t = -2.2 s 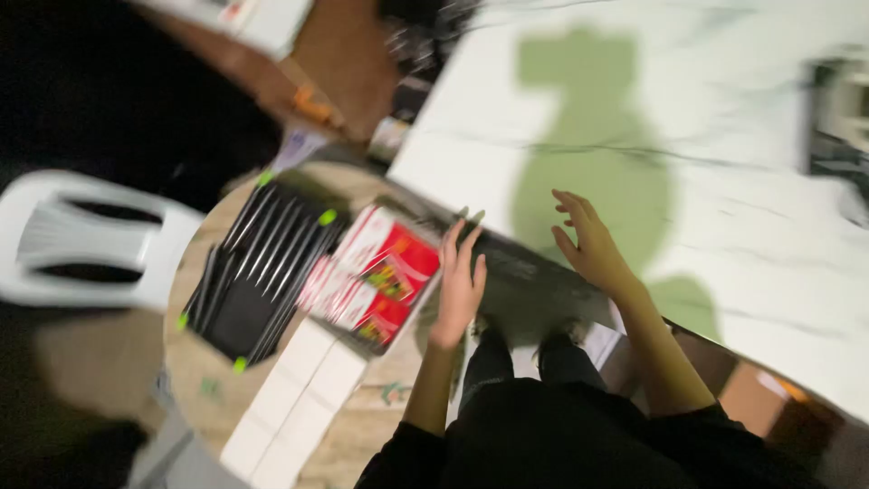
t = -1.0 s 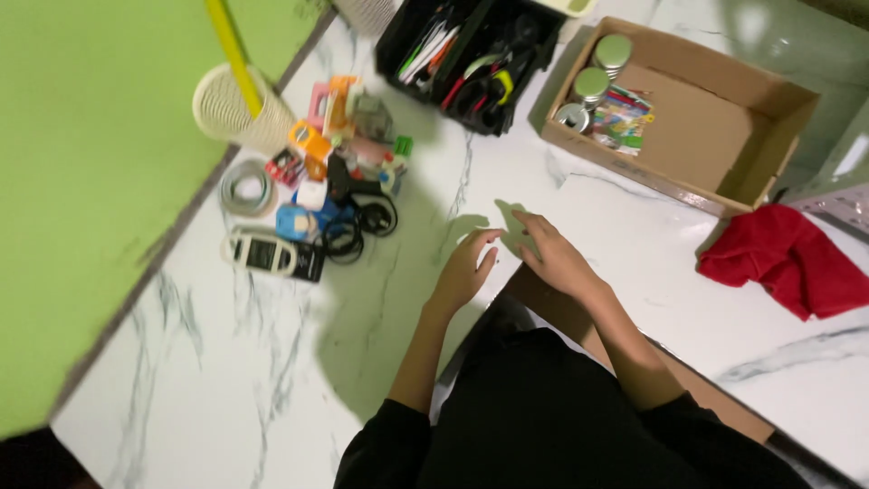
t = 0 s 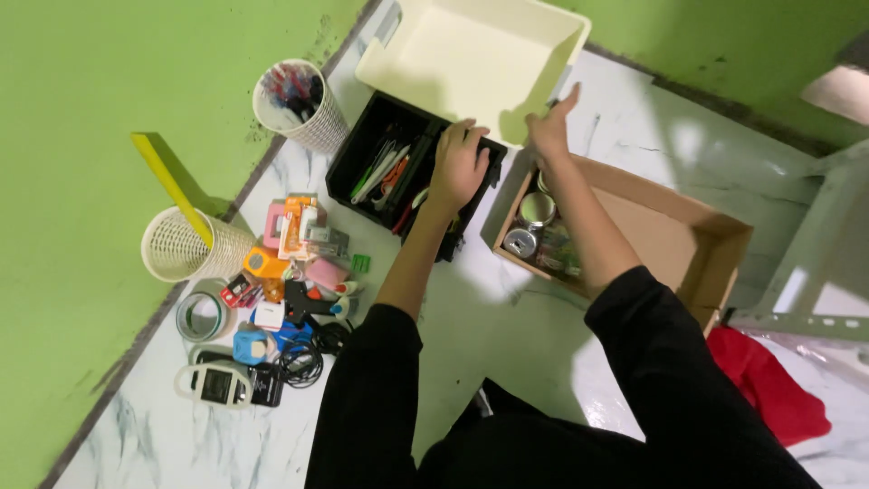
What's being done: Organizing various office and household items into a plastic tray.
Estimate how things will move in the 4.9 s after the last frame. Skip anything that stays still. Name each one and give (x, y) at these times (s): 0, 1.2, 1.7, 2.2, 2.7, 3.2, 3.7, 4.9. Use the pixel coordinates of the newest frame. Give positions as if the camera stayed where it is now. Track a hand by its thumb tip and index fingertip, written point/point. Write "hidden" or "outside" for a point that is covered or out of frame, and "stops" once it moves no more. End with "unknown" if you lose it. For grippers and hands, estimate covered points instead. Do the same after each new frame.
cream plastic tray: (472, 61) (411, 237) outside outside outside outside outside (387, 461)
red cloth: (767, 387) (767, 387) (767, 387) (767, 387) (767, 387) (739, 336) (656, 377) (342, 464)
left hand: (484, 151)/(484, 130) (327, 376)/(317, 343) outside outside outside outside/(721, 455) (730, 441)/(707, 381) outside
right hand: (531, 118)/(580, 84) (543, 297)/(534, 259) (406, 474)/(376, 453) outside/(371, 475) outside/(420, 476) (768, 434)/(795, 391) (745, 412)/(740, 395) outside

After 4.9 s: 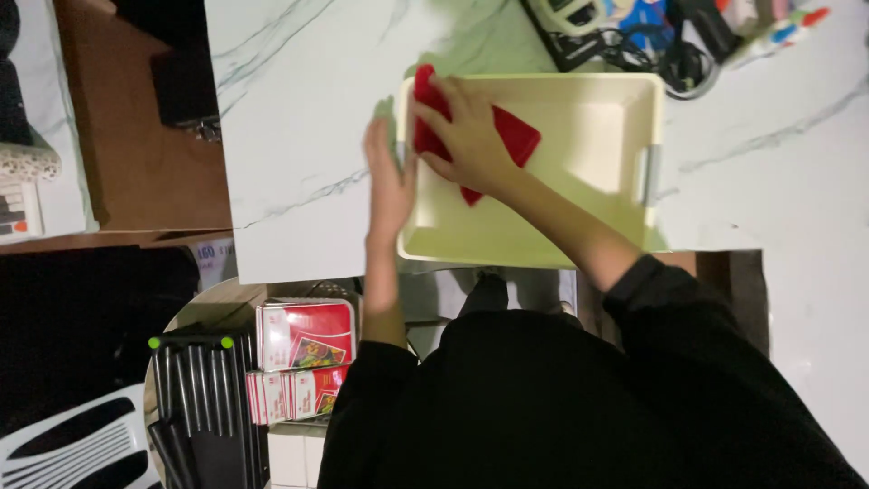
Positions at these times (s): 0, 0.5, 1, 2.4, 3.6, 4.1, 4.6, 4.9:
cream plastic tray: (532, 170) (544, 146) (544, 144) (531, 140) (527, 147) (523, 147) (532, 146) (521, 144)
red cloth: (478, 136) (484, 137) (502, 131) (571, 95) (590, 165) (579, 119) (559, 189) (622, 154)
left hand: (411, 151)/(382, 115) (397, 137)/(375, 100) (401, 142)/(377, 98) (442, 140)/(439, 104) (467, 213)/(490, 176) (466, 220)/(487, 179) (465, 215)/(490, 176) (488, 203)/(491, 171)
right hand: (425, 155)/(415, 104) (429, 182)/(410, 146) (474, 191)/(444, 182) (531, 106)/(552, 92) (575, 190)/(572, 151) (563, 97)/(568, 74) (552, 187)/(541, 166) (618, 177)/(620, 141)

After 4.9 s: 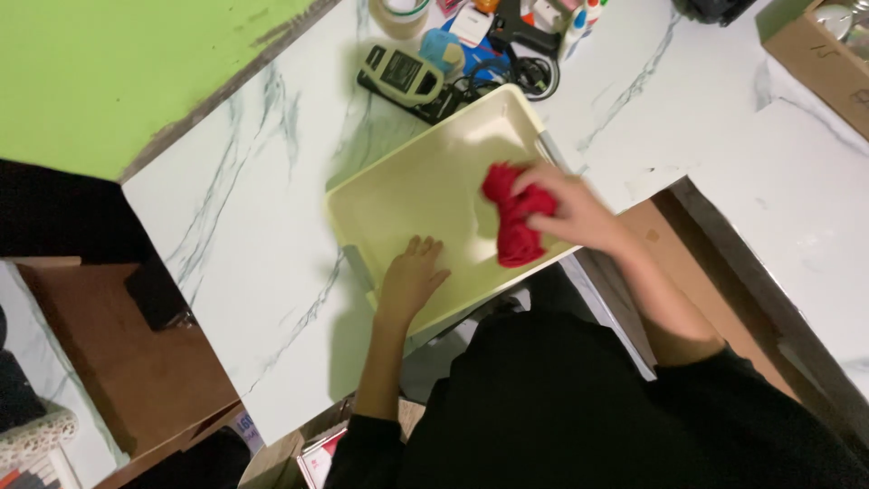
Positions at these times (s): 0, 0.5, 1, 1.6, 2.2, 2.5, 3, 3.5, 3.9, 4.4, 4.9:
cream plastic tray: (452, 211) (468, 219) (468, 219) (473, 222) (488, 224) (491, 220) (499, 218) (507, 225) (492, 238) stops
red cloth: (517, 212) (666, 113) (688, 143) stops
black and white paper punch: (405, 79) (405, 79) (405, 79) (411, 86) (365, 102) (405, 228) (427, 245) (422, 255) (418, 263) (410, 269) (410, 269)
blue corner punch: (441, 50) (441, 50) (441, 50) (441, 50) (441, 50) (441, 50) (441, 50) (441, 50) (441, 50) (449, 56) (441, 85)
left hand: (447, 273)/(437, 244) (568, 223)/(547, 185) (541, 199)/(521, 169) (384, 242)/(370, 223) (371, 254)/(351, 221) (368, 252)/(336, 224) (380, 259)/(349, 231) (381, 254)/(358, 230) (393, 229)/(369, 204) (444, 114)/(428, 70) (453, 110)/(426, 61)
right hand: (534, 220)/(519, 192) (668, 152)/(667, 119) (553, 153)/(540, 124) (407, 105)/(380, 53) (374, 125)/(344, 61) (414, 252)/(393, 202) (415, 264)/(418, 221) (395, 261)/(414, 233) (416, 248)/(407, 215) (468, 82)/(454, 36) (457, 104)/(433, 63)

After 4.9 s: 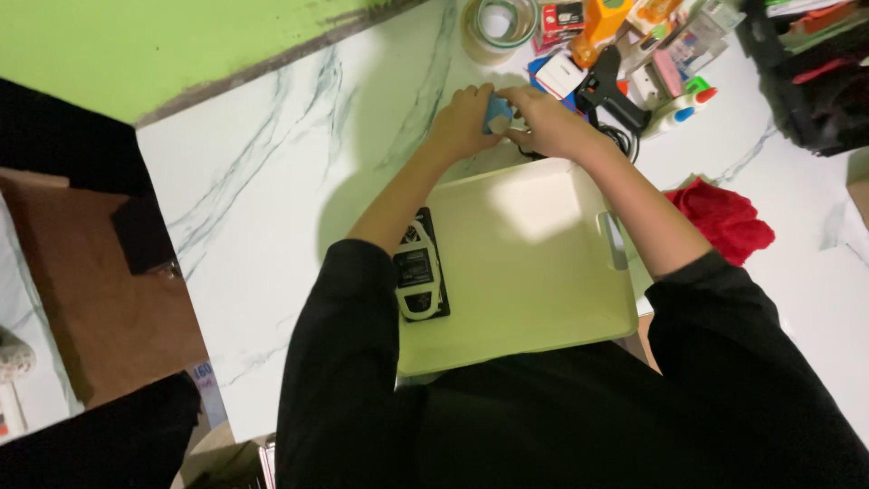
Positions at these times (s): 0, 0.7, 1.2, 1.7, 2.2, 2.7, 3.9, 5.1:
cream plastic tray: (505, 268) (505, 268) (505, 268) (495, 277) (494, 279) (485, 253) stops
blue corner punch: (497, 114) (469, 255) (451, 242) (442, 212) stops
small pink and white punch: (665, 72) (665, 72) (665, 72) (665, 72) (665, 72) (665, 72) (741, 75) (674, 49)
orange correction tape pack: (654, 14) (654, 14) (654, 14) (654, 14) (654, 14) (654, 14) (699, 6) (627, 97)
left hand: (501, 140)/(490, 87) (465, 280)/(463, 223) (449, 261)/(445, 237) (444, 246)/(442, 215) (497, 225)/(503, 198) (638, 129)/(656, 97) (732, 78)/(739, 72) (662, 30)/(669, 24)
right hand: (508, 137)/(498, 93) (482, 276)/(462, 231) (480, 247)/(453, 227) (487, 205)/(469, 198) (514, 212)/(511, 191) (733, 107)/(761, 64) (772, 2)/outside (643, 118)/(616, 74)

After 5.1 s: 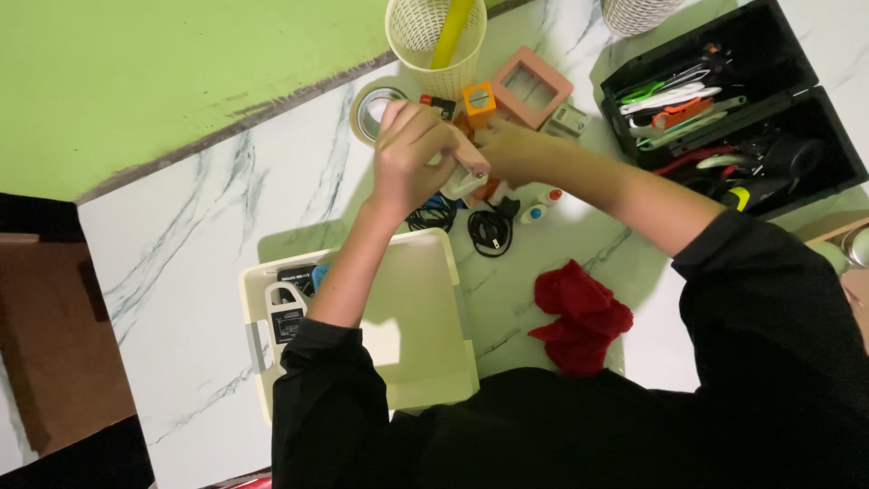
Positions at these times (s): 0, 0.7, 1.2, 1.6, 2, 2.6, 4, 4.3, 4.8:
small pink and white punch: (464, 160) (452, 180) (361, 272) (295, 358) (294, 384) (301, 384) (301, 371) (287, 362) (264, 387)
pink rectangular frame box: (531, 87) (514, 86) (498, 106) (383, 307) (379, 291) (399, 288) stops
left hand: (451, 147)/(445, 145) (435, 166)/(428, 167) (355, 246)/(344, 255) (293, 338)/(285, 346) (325, 354)/(323, 352) (321, 363)/(326, 347) (356, 358)/(349, 339) (348, 344)/(344, 332) (344, 353)/(336, 328)
right hand: (492, 202)/(464, 166) (523, 123)/(522, 56) (495, 133)/(509, 70) (404, 332)/(362, 275) (388, 310)/(366, 266) (364, 377)/(345, 336) (367, 327)/(359, 310) (359, 325)/(348, 302) (369, 294)/(357, 277)

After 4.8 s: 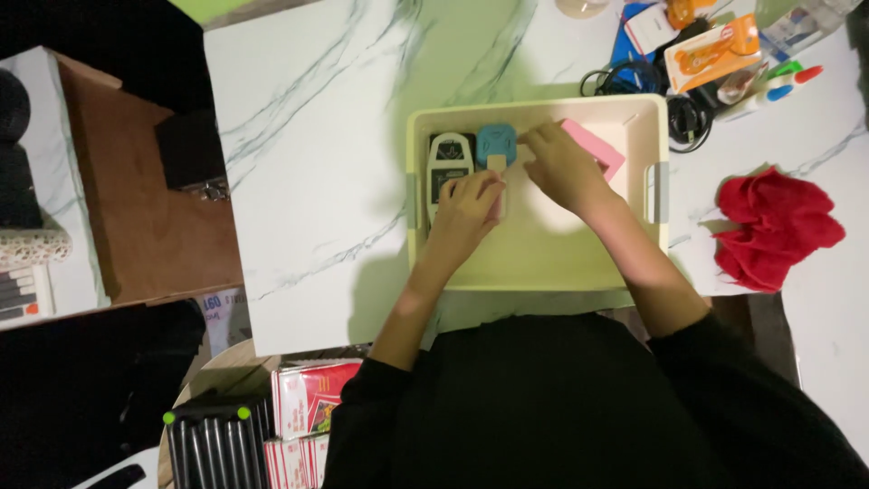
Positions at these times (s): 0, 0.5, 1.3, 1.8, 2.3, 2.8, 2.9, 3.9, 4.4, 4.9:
pink rectangular frame box: (588, 153) (588, 153) (588, 153) (588, 153) (573, 166) (552, 248) (547, 248) (574, 159) (600, 156) (600, 156)
left hand: (496, 217)/(501, 186) (490, 227)/(497, 180) (490, 198)/(494, 177) (487, 196)/(491, 179) (502, 226)/(508, 177) (488, 206)/(485, 175) (485, 211)/(484, 182) (550, 206)/(553, 152) (581, 178)/(578, 138) (620, 0)/outside
right hand: (532, 161)/(525, 139) (511, 151)/(478, 133) (512, 153)/(483, 146) (518, 156)/(488, 149) (555, 181)/(564, 130) (570, 260)/(528, 221) (565, 268)/(519, 224) (574, 198)/(603, 139) (649, 189)/(670, 142) (662, 115)/(673, 71)

